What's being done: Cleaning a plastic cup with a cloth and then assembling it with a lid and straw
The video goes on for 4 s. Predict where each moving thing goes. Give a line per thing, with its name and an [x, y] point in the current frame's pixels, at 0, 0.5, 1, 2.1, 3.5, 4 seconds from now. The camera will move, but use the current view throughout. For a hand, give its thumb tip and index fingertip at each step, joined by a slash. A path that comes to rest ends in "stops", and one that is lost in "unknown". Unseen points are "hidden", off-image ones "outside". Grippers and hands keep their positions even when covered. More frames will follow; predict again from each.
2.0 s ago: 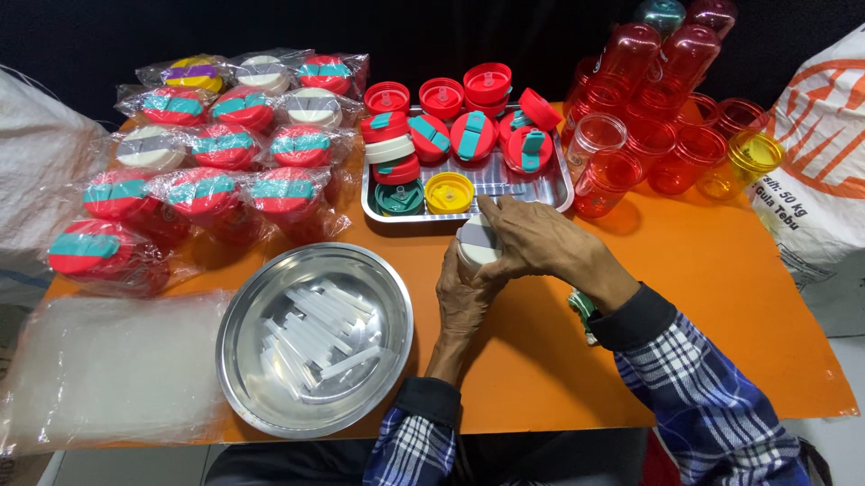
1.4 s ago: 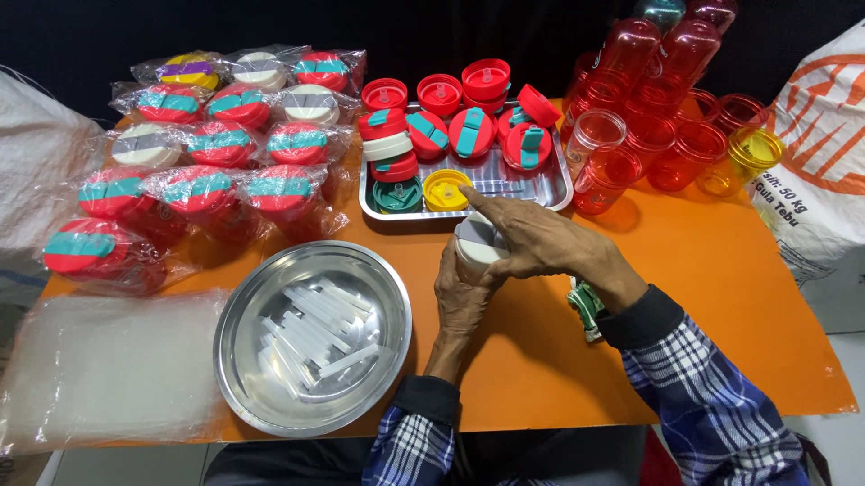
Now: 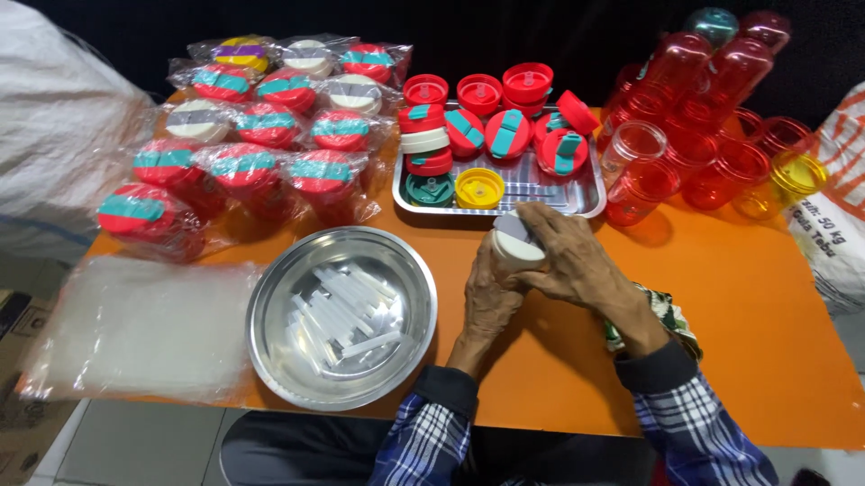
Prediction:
clear plastic bag: hidden hidden hidden [118, 336] [371, 315] [417, 324]
left hand: [541, 272]/[492, 226] [487, 309]/[486, 296] [234, 353]/[220, 340] [191, 333]/[185, 320] [315, 270]/[304, 255] [334, 271]/[341, 264]
right hand: [514, 282]/[514, 204] [474, 265]/[483, 230] [277, 357]/[271, 317] [189, 317]/[236, 246] [432, 313]/[435, 298] [473, 332]/[473, 349]

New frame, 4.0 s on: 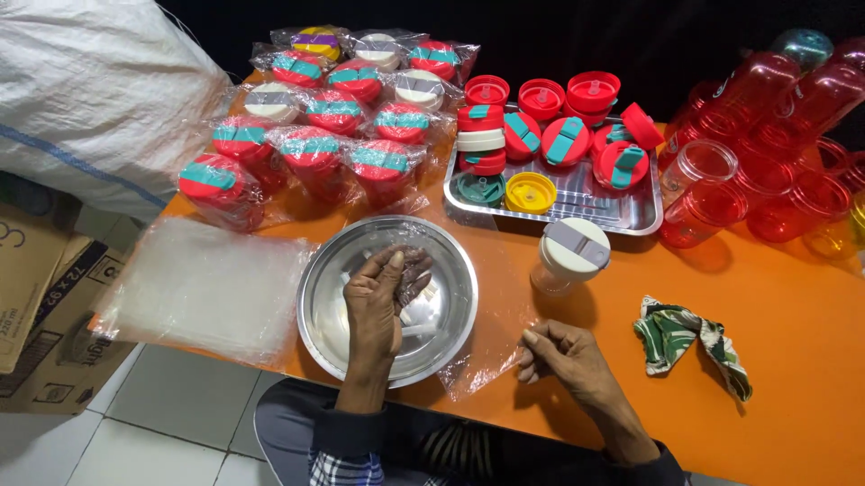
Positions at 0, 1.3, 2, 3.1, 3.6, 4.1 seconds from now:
clear cup with white and grey lid: [569, 257] [569, 257] [569, 257] [569, 257] [564, 250] [643, 212]
clear plastic bag: [473, 317] [532, 341] [536, 356] [528, 362] [523, 364] [534, 342]
left hand: [402, 255]/[408, 249] [517, 313]/[496, 272] [536, 317]/[533, 299] [518, 353]/[508, 357] [516, 335]/[506, 338] [533, 303]/[528, 307]
right hand: [527, 334]/[524, 352] [572, 311]/[542, 306] [563, 305]/[550, 296] [561, 308]/[553, 311] [542, 280]/[571, 212] [625, 225]/[677, 153]

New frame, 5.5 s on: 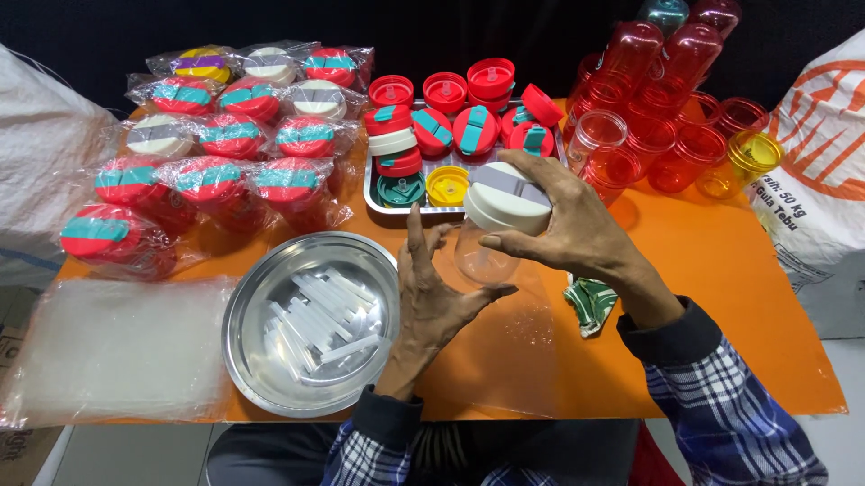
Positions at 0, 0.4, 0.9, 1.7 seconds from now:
clear cup with white and grey lid: [500, 220] [499, 221] [476, 242] [483, 234]
clear plastic bag: [493, 331] [483, 329] [474, 325] [470, 334]
left hand: [511, 283]/[411, 206] [514, 289]/[404, 202] [515, 261]/[394, 187] [497, 299]/[445, 213]
right hand: [485, 249]/[498, 153] [484, 253]/[497, 158] [466, 282]/[472, 188] [470, 260]/[473, 181]

